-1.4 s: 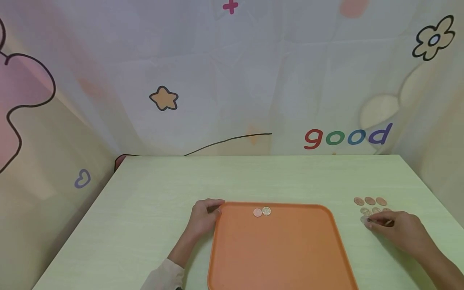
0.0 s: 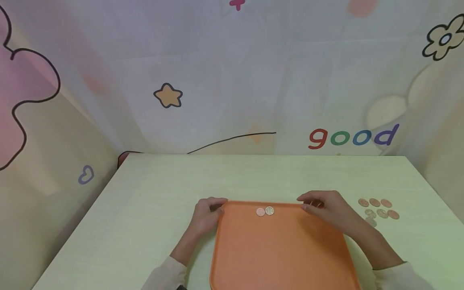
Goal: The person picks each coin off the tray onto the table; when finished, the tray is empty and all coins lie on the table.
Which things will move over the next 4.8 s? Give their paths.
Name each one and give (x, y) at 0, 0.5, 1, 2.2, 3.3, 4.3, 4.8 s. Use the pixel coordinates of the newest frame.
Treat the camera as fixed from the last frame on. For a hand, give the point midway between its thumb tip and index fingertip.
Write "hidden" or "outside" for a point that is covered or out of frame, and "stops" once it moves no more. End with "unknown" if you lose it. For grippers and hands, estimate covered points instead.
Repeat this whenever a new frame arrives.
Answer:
shiny gold coin: (270, 210) (270, 210) (269, 210) (273, 216) (289, 213) (364, 211) (388, 221)
right hand: (297, 201) (276, 205) (270, 209) (270, 213) (285, 209) (355, 206) (379, 216)

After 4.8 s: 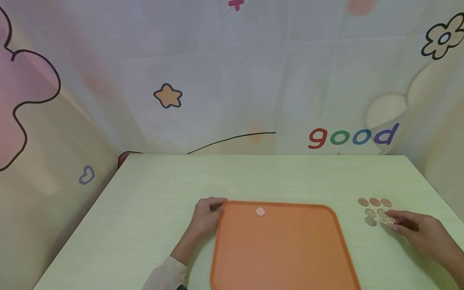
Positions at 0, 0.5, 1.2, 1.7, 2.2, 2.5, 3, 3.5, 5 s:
right hand: (379, 215) (382, 221) (382, 221) (376, 212) (334, 210) (308, 207) (277, 205) (261, 211) (258, 216)

